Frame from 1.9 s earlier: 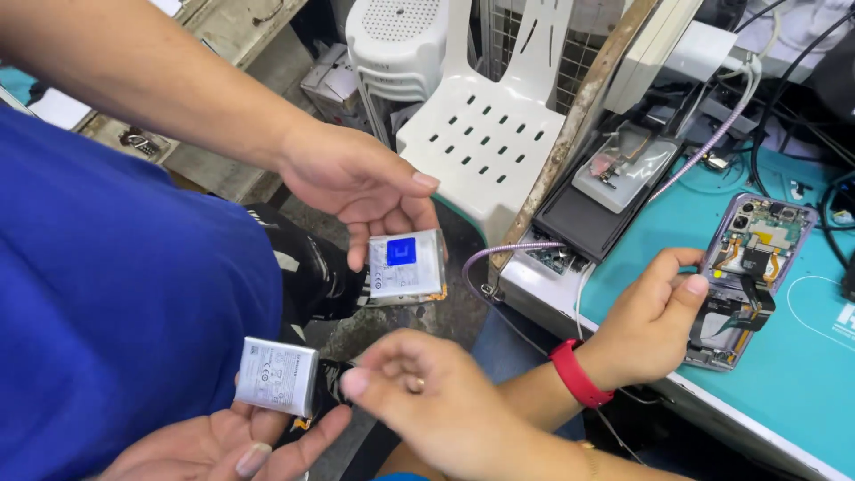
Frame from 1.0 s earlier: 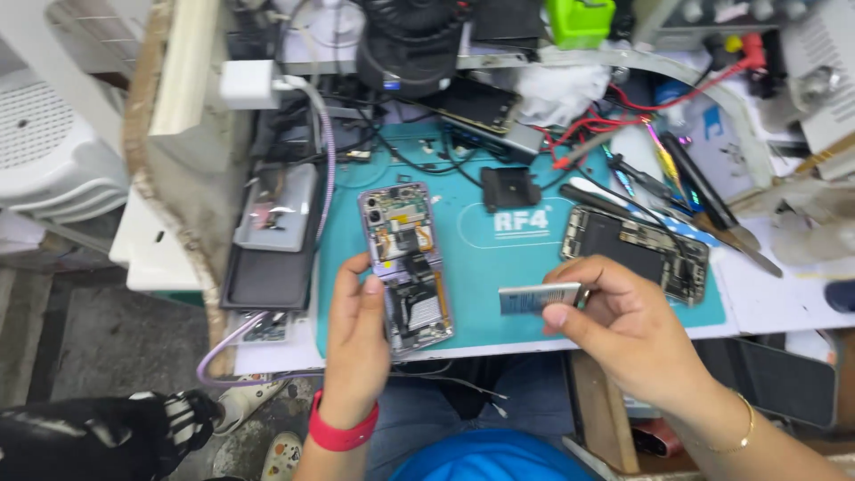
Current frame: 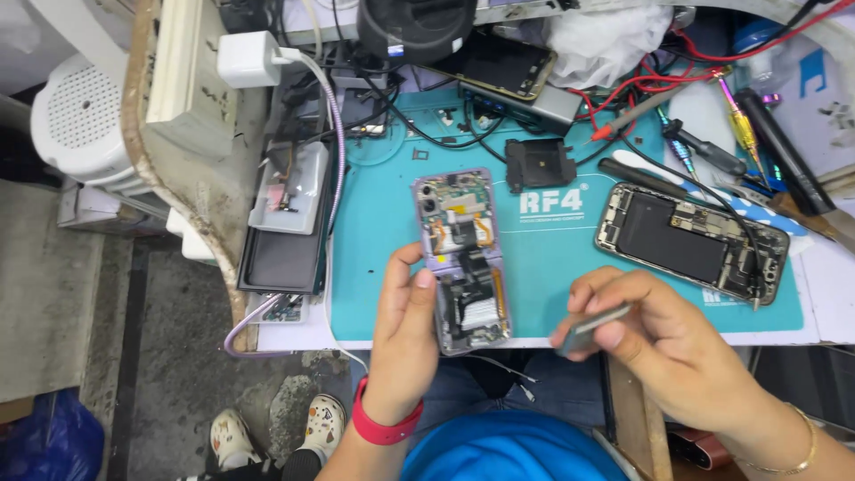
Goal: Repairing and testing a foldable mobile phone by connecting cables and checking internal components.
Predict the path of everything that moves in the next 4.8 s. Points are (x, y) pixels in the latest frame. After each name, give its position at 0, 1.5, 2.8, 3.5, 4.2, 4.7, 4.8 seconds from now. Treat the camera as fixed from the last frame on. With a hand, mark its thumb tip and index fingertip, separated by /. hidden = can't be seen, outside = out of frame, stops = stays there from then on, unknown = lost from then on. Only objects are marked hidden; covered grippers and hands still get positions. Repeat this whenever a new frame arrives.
purple foldable phone: (462, 262) (469, 263) (517, 262) (487, 277) stops
silver phone battery: (592, 329) (608, 284) (620, 269) (571, 337) (593, 345) (601, 318) (601, 310)
left hand: (426, 273)/(437, 249) (447, 287)/(447, 267) (490, 284)/(496, 256) (475, 308)/(439, 271) stops
right hand: (609, 331)/(594, 318) (619, 298)/(600, 249) (638, 271)/(630, 229) (589, 345)/(560, 306) (648, 388)/(567, 308) (659, 282)/(567, 308) (664, 274)/(572, 300)

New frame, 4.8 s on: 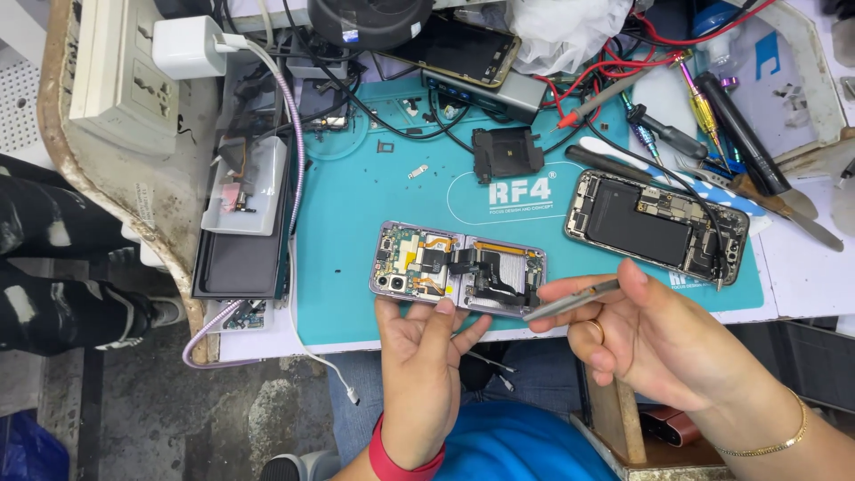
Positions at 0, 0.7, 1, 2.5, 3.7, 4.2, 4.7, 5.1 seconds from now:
silver phone battery: (572, 301) (543, 341) (561, 297) (502, 256) (526, 237) (523, 243) (514, 247) (503, 259)
left hand: (446, 303)/(411, 267) (447, 337)/(428, 318) (424, 366)/(419, 322) (437, 318)/(441, 310) (483, 315)/(481, 296) (490, 303)/(492, 288) (473, 301)/(472, 286) (467, 297)/(469, 283)
right hand: (630, 264)/(542, 293) (549, 391)/(538, 309) (563, 353)/(577, 277) (507, 243)/(490, 229) (538, 227)/(524, 207) (534, 231)/(521, 213) (526, 233)/(503, 223) (509, 242)/(484, 236)

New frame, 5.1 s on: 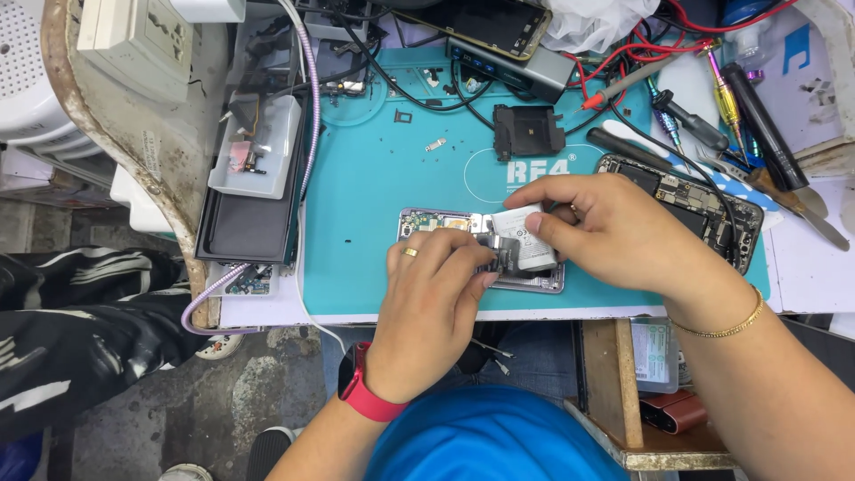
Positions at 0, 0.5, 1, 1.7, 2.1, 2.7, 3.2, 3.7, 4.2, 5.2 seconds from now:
purple foldable phone: (482, 246) (480, 246) (480, 246) (480, 249) (479, 251) (479, 251) (482, 252) (478, 253) (465, 249) (476, 253)
silver phone battery: (524, 238) (523, 236) (523, 239) (530, 235) (524, 240) (522, 254) stops
left hand: (489, 272)/(491, 259) (489, 265)/(489, 256) (485, 267)/(490, 259) (476, 272)/(479, 267) (467, 273)/(468, 268) (476, 270)/(474, 266) (489, 293)/(478, 275) (481, 289)/(481, 284) (478, 293)/(469, 288) (468, 297)/(476, 280)
right hand: (532, 221)/(505, 214) (530, 221)/(507, 204) (535, 222)/(513, 207) (549, 220)/(541, 212) (544, 216)/(528, 212) (523, 242)/(521, 224) (531, 244)/(523, 229) (514, 292)/(487, 229) (512, 278)/(509, 286) (569, 288)/(563, 279)

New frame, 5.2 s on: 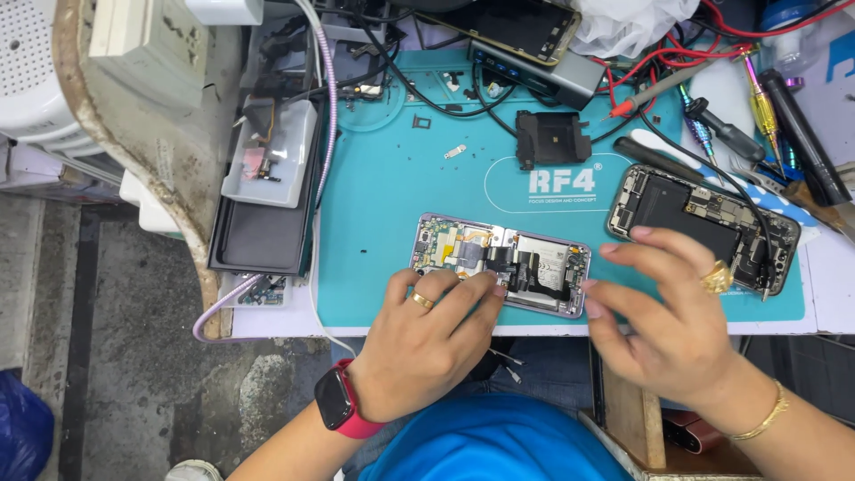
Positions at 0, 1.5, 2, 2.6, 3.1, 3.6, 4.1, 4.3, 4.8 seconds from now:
purple foldable phone: (501, 265) (509, 257) (510, 260) (512, 262) (504, 265) (491, 260) (489, 253) stops
left hand: (492, 310)/(500, 292) (496, 308)/(508, 290) (498, 306)/(491, 297) (500, 334)/(516, 318) (457, 320)/(456, 301) (478, 323)/(490, 298) (475, 317)/(490, 294) stops
right hand: (598, 302)/(591, 292) (568, 317)/(575, 295) (601, 296)/(619, 271) (601, 295)/(616, 281) (580, 334)/(578, 320) (528, 331)/(504, 307) (525, 314)/(503, 295) (520, 313)/(500, 295) (527, 316)/(499, 293)

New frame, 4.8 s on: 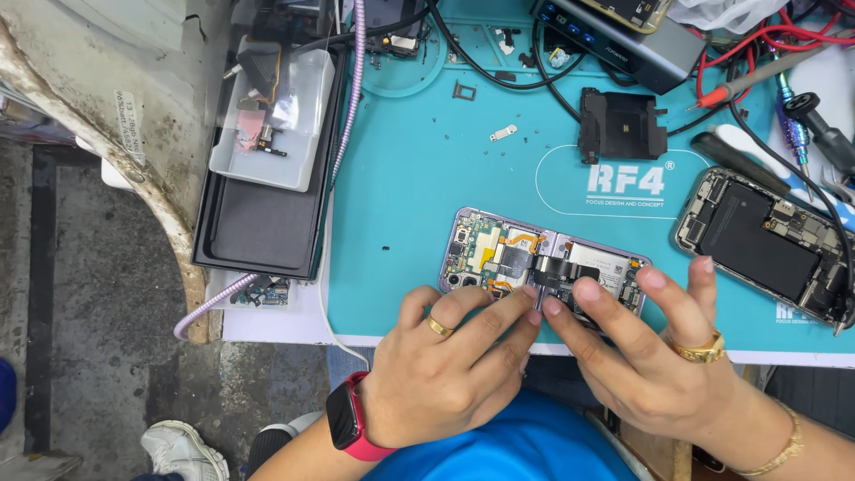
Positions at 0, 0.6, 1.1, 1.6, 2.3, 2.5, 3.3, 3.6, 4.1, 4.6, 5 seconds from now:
purple foldable phone: (545, 267) (544, 268) (544, 269) (541, 272) (544, 274) (547, 284) (552, 292) (556, 291) (588, 264) (589, 265) (595, 207)
left hand: (525, 347)/(538, 315) (521, 336)/(539, 318) (521, 327)/(533, 310) (517, 325)/(517, 320) (456, 335)/(438, 302) (422, 324)/(389, 280) (420, 320)/(393, 276) (367, 338)/(345, 313) (478, 349)/(451, 304) (461, 292)/(621, 228) (502, 143)/(700, 89)
right hand: (579, 337)/(548, 309) (607, 331)/(565, 309) (582, 334)/(552, 304) (563, 335)/(554, 309) (593, 330)/(558, 312) (575, 366)/(666, 258) (584, 366)/(614, 242) (590, 361)/(621, 277) (682, 274)/(623, 271) (732, 322)/(598, 306) (704, 297)/(562, 274)

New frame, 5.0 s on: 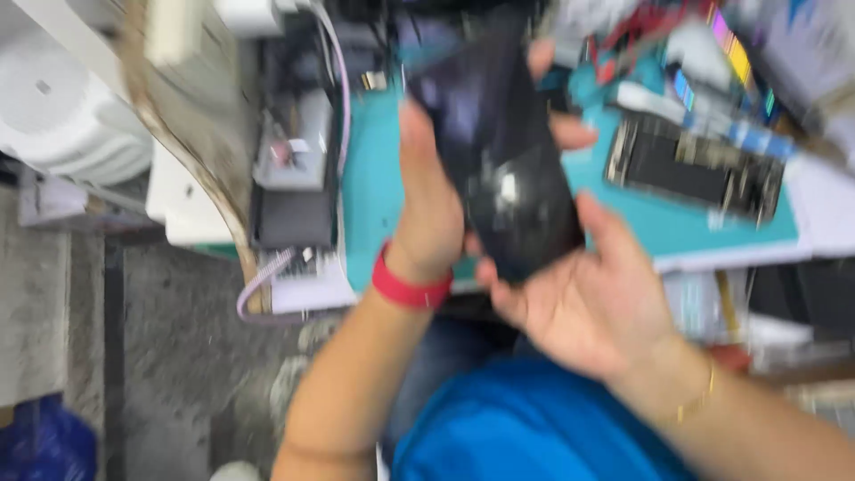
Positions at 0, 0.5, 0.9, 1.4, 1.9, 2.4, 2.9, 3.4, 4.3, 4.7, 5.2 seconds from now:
purple foldable phone: (497, 154) (475, 141) (472, 122) (487, 114) (478, 115) (317, 91) (109, 307) (172, 310) (235, 310) stops
purple braided cable with white ends: (242, 307) (242, 307) (242, 307) (242, 307) (242, 307) (218, 320) (392, 344) (410, 333) (421, 325) (414, 326) (410, 325)
left hand: (413, 111)/(522, 71) (390, 62)/(539, 113) (405, 47)/(505, 82) (425, 38)/(525, 39) (409, 40)/(509, 40) (127, 64)/outside outside/(30, 210) outside/(134, 221) (92, 316)/(214, 228) stops
right hand: (580, 196)/(491, 204) (550, 277)/(510, 314) (513, 356)/(487, 340) (544, 361)/(514, 343) (537, 360)/(523, 355) (473, 341)/(472, 353) (351, 40)/(345, 58) (293, 22)/(289, 7) (325, 57)/(313, 30) (312, 45)/(304, 24) (299, 29)/(289, 18)

